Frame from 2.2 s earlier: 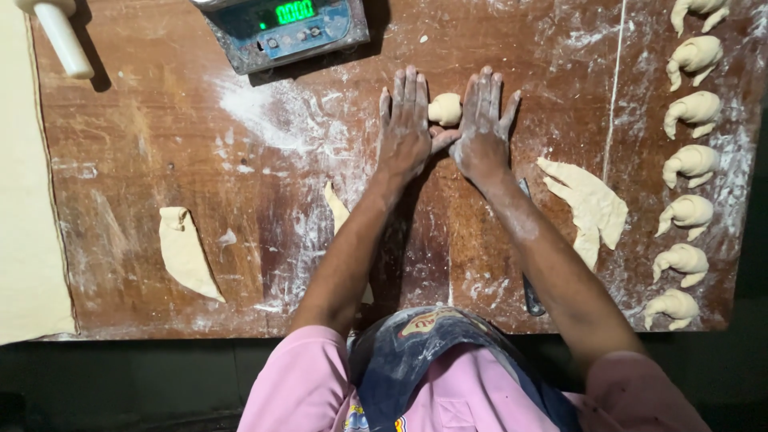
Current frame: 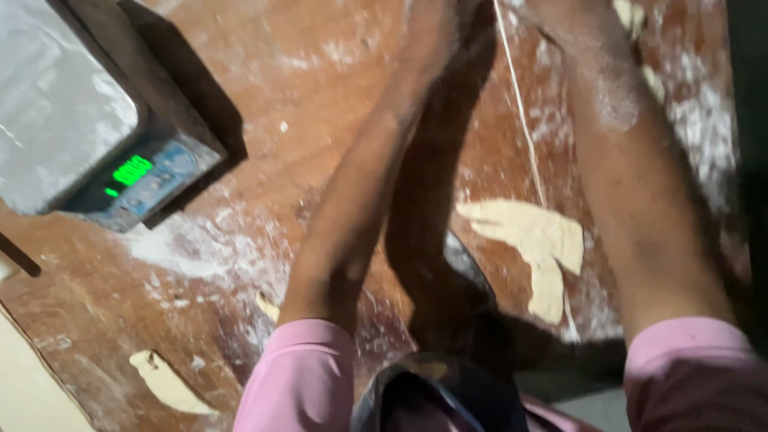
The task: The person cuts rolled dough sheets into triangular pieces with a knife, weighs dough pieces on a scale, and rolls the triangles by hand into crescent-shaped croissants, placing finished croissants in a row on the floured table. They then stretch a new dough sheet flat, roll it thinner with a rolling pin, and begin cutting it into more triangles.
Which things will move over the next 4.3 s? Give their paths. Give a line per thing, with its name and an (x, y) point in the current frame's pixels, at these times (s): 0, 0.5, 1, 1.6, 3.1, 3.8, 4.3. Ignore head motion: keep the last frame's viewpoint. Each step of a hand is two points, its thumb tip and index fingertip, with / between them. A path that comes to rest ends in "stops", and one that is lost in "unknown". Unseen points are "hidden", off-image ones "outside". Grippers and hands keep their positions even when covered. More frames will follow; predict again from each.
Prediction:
wide triangular croissant dough piece: (168, 384) (168, 384) (168, 384) (156, 326) outside outside outside
black-handled knife: (466, 264) (466, 264) (466, 264) (466, 264) hidden (461, 224) (452, 215)
left hand: outside (269, 272)/(258, 261) (208, 338)/(196, 340) (204, 293)/(191, 298) outside outside outside

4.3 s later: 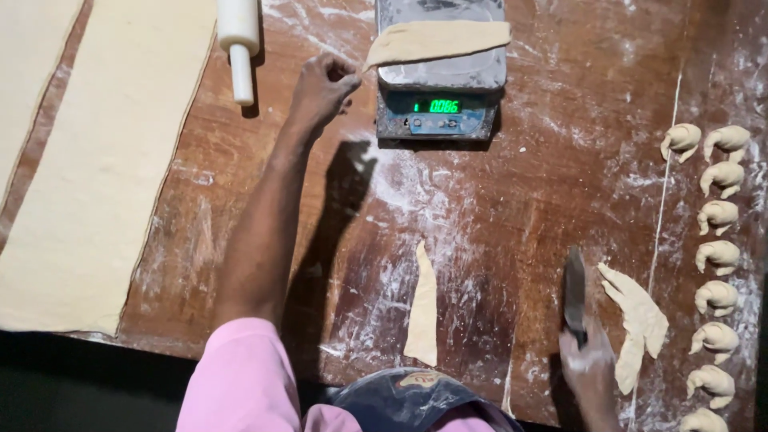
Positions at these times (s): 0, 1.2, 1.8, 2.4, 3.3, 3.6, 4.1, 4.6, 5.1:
wide triangular croissant dough piece: (439, 41) (450, 46) (461, 36) (469, 161) (492, 219) stops
black-handled knife: (576, 306) (508, 257) (518, 307) (488, 274) (506, 296) (492, 296) (550, 313) (551, 306) (551, 299)
left hand: (358, 79)/(353, 79) (390, 47)/(384, 28) (424, 33)/(409, 18) (465, 102)/(465, 89) (479, 266)/(472, 249) (488, 268)/(482, 253) (499, 273)/(492, 258) (482, 274)/(477, 256) (472, 261)/(475, 254)
right hand: (570, 332)/(577, 323) (501, 285)/(514, 277) (518, 333)/(530, 339) (489, 305)/(496, 305) (508, 329)/(508, 321) (496, 327)/(500, 320) (548, 349)/(561, 333) (499, 282)/(502, 261) (514, 264)/(512, 254)

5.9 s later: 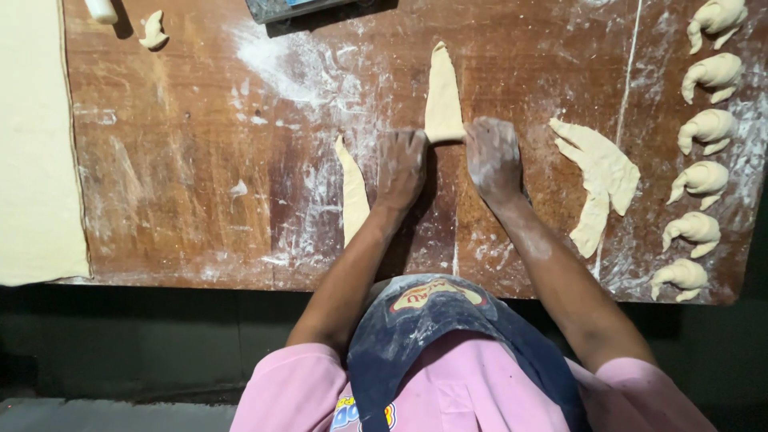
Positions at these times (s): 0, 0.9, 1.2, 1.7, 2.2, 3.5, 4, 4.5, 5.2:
wide triangular croissant dough piece: (444, 102) (449, 123) (455, 130) (453, 112) (455, 98) (466, 102) (619, 50) hidden hidden
ragged bunch of dough offcuts: (601, 174) (601, 174) (601, 174) (601, 174) (601, 174) (601, 174) (601, 174) (601, 174) (596, 158)
left hand: (417, 145)/(421, 136) (410, 156)/(428, 138) (460, 170)/(426, 127) (465, 157)/(426, 102) (466, 153)/(424, 97) (449, 120)/(439, 104) (586, 69)/(578, 55) (580, 77)/(581, 48) (351, 215)/(325, 202)
right hand: (465, 137)/(467, 125) (470, 149)/(468, 133) (456, 163)/(482, 125) (455, 152)/(481, 109) (454, 136)/(485, 86) (463, 125)/(478, 89) (602, 70)/(623, 37) (636, 77)/(645, 62) (599, 189)/(627, 185)

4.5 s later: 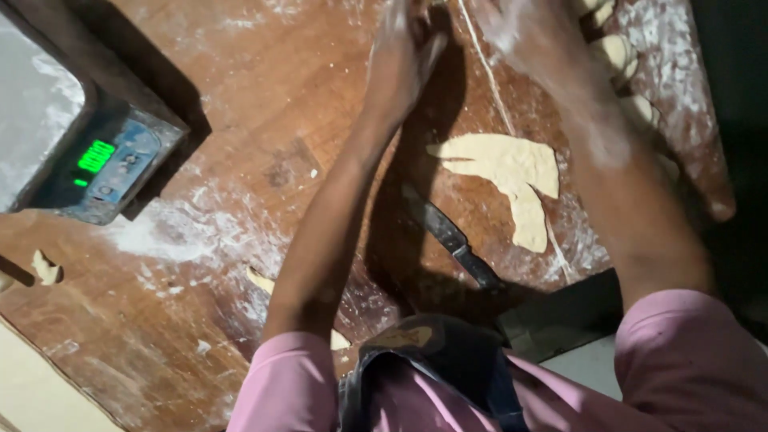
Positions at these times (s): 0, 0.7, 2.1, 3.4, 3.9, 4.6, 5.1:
ragged bunch of dough offcuts: (510, 172) (507, 120) (96, 216) stops
black-handled knife: (454, 240) (454, 240) (461, 176) (113, 323) stops
long rectangular dough sheet: (42, 390) (42, 390) (42, 390) (74, 373) (90, 354) (46, 399) (85, 398)
left hand: (440, 40)/(421, 9) (315, 284)/(290, 282) (196, 329)/(187, 328) (242, 374)/(246, 370) (248, 371)/(259, 366) (189, 401)/(200, 384) (145, 410)/(137, 392)
right hand: (493, 15)/outside (536, 138)/(562, 123) (465, 183)/(482, 167) (67, 214)/(59, 194) (50, 214)/(60, 191) (30, 265)/(35, 248) (234, 241)/(237, 220)

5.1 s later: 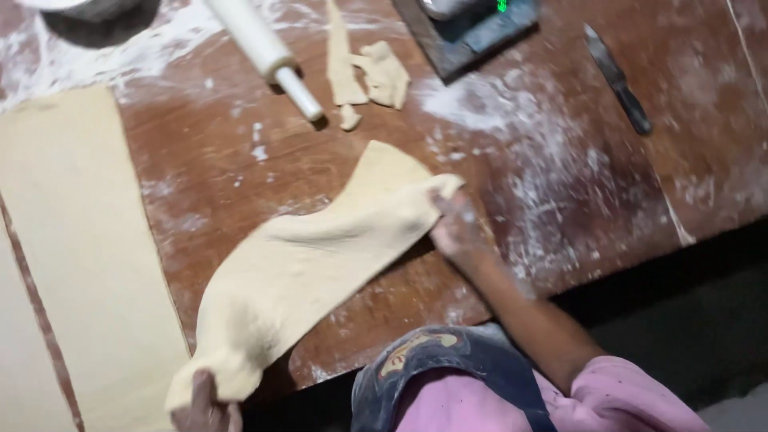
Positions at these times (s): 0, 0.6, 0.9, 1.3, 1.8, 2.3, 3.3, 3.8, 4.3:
white rolling pin: (250, 30) (250, 30) (250, 30) (250, 30) (249, 55) (371, 158) (375, 209) (392, 328) (403, 271)
long rectangular dough sheet: (312, 264) (464, 223) (437, 253) (417, 268) stops
left hand: (218, 397)/(207, 374) (309, 319)/(306, 311) (295, 333)/(290, 339) (294, 348)/(268, 347) (342, 309)/(285, 283) (266, 267)/(218, 250) (231, 263)/(221, 239) (249, 387)/(250, 369) (272, 333)/(270, 318)
right hand: (432, 194)/(431, 180) (612, 211)/(632, 209) (461, 215)/(458, 206) (290, 181)/(289, 166) (265, 127)/(276, 131) (447, 261)/(454, 239) (453, 198)/(442, 181) (495, 305)/(483, 277) (509, 240)/(494, 219)

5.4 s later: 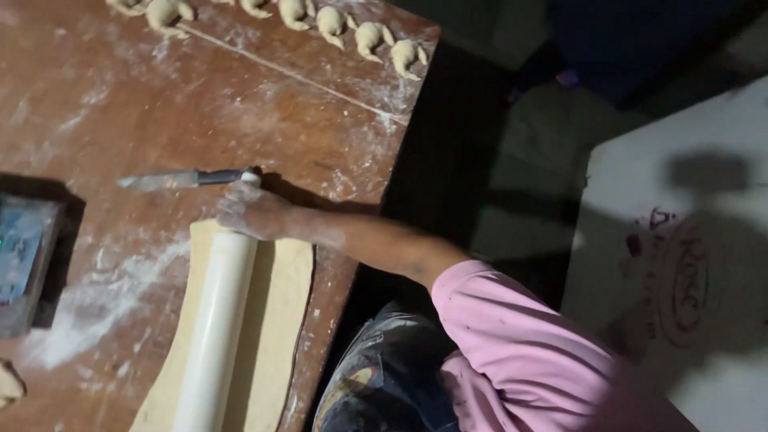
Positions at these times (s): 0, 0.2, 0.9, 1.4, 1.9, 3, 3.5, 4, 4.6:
black-handled knife: (190, 179) (190, 179) (190, 179) (190, 179) (190, 179) (190, 179) (190, 179) (227, 147) (251, 251)
white rolling pin: (216, 336) (210, 348) (248, 290) (242, 297) (305, 341) (249, 288) (309, 309) (234, 357) outside
long rectangular dough sheet: (258, 360) (252, 382) (215, 359) (200, 384) stops
right hand: (233, 216)/(232, 217) (275, 214)/(269, 202) (343, 219)/(351, 205) (298, 182)/(281, 179) (357, 226)/(348, 228) (305, 181)/(295, 181) (333, 195)/(326, 195) (272, 133)/(264, 114) (296, 235)/(291, 224)

